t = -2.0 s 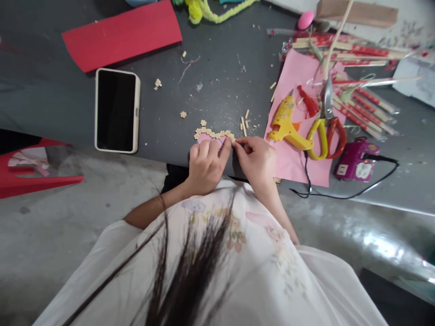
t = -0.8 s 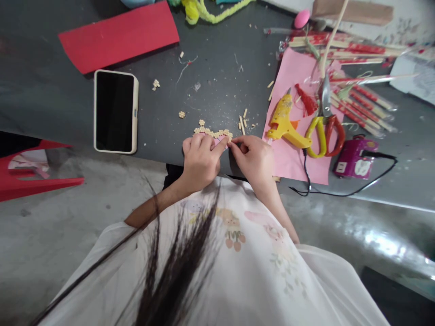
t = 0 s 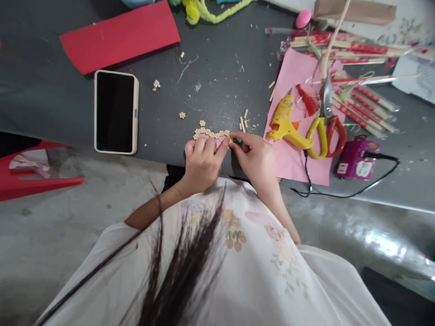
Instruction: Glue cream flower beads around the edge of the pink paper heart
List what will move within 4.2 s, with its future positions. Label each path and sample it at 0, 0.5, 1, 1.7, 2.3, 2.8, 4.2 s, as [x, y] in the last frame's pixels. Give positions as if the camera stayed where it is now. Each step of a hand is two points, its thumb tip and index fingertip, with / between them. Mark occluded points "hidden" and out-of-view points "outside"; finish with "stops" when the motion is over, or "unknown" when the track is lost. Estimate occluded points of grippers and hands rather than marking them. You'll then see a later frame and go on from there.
left hand: [221, 155]/[229, 140] [221, 164]/[226, 153] [220, 162]/[225, 157] [219, 162]/[225, 156] [220, 163]/[224, 156] [220, 163]/[224, 157] [221, 147]/[229, 137]

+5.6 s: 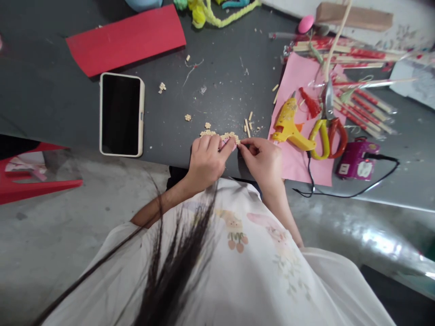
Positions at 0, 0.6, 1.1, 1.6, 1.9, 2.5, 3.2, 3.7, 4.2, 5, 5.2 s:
right hand: [241, 145]/[239, 145] [241, 145]/[239, 144] [239, 146]/[238, 144] [238, 145]/[239, 147] [237, 144]/[239, 147] [238, 143]/[240, 140] [237, 143]/[234, 139] [239, 144]/[235, 139] [239, 143]/[241, 130] [239, 144]/[242, 137] [239, 144]/[242, 137]

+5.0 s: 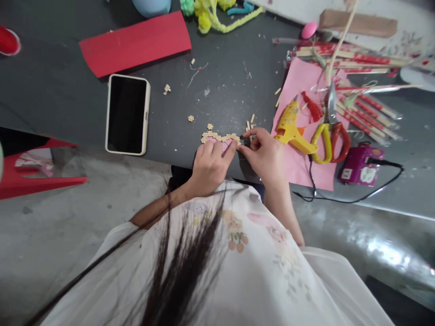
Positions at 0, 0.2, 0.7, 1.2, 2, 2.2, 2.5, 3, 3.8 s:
left hand: [228, 156]/[235, 141] [228, 156]/[235, 141] [228, 156]/[235, 141] [228, 156]/[235, 141] [227, 156]/[235, 141] [229, 157]/[235, 140] [229, 157]/[235, 141] [226, 162]/[229, 151] [228, 160]/[230, 150]

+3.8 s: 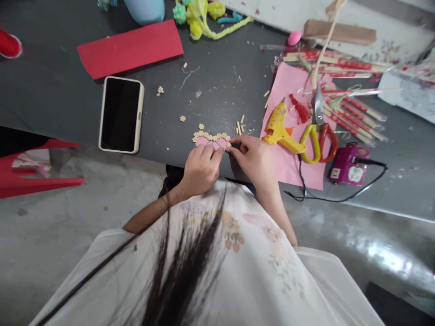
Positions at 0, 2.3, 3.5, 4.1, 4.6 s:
yellow hot glue gun: [278, 128] [302, 126] [276, 145] [280, 147] [281, 150]
left hand: [218, 160]/[222, 150] [228, 148]/[225, 149] [232, 146]/[225, 146] [231, 150]/[231, 147] [232, 154]/[232, 150]
right hand: [229, 147]/[230, 143] [294, 147]/[290, 146] [271, 159]/[273, 169] [275, 163]/[275, 175] [276, 166]/[278, 179]

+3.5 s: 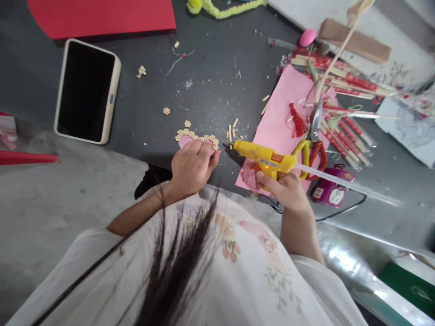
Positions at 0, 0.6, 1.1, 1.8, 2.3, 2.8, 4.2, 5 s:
yellow hot glue gun: [265, 159] [269, 163] [269, 167] [275, 170] [276, 172] [288, 154] [275, 150] [275, 150]
cream flower bead: [216, 148] [219, 152] [219, 158] [221, 162] [219, 162] [218, 151] [217, 146] [217, 146]
left hand: [219, 152]/[212, 150] [216, 157]/[217, 154] [216, 162]/[216, 159] [217, 167]/[218, 164] [215, 168]/[219, 164] [217, 154]/[213, 156] [219, 150]/[212, 151] [220, 150]/[212, 148]
right hand: [257, 172]/[258, 182] [260, 178]/[258, 189] [261, 182]/[260, 195] [267, 187]/[270, 197] [266, 189]/[266, 194] [274, 167]/[276, 158] [231, 145]/[218, 141] [228, 147]/[217, 144]

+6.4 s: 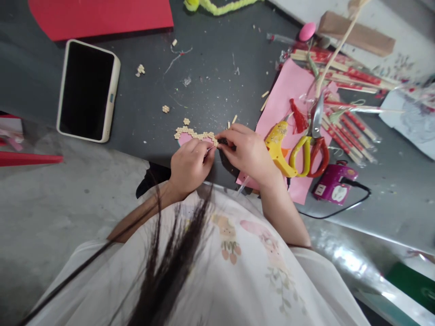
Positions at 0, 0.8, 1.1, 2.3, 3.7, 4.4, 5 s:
left hand: [214, 148]/[212, 150] [194, 163]/[196, 162] [188, 165]/[190, 164] [187, 166]/[191, 159] [182, 166]/[187, 159] stops
right hand: [224, 144]/[215, 142] [219, 148]/[215, 139] [218, 147]/[214, 140] [215, 165]/[212, 156] [201, 167]/[200, 155] [201, 168]/[201, 156] [207, 166]/[205, 154]

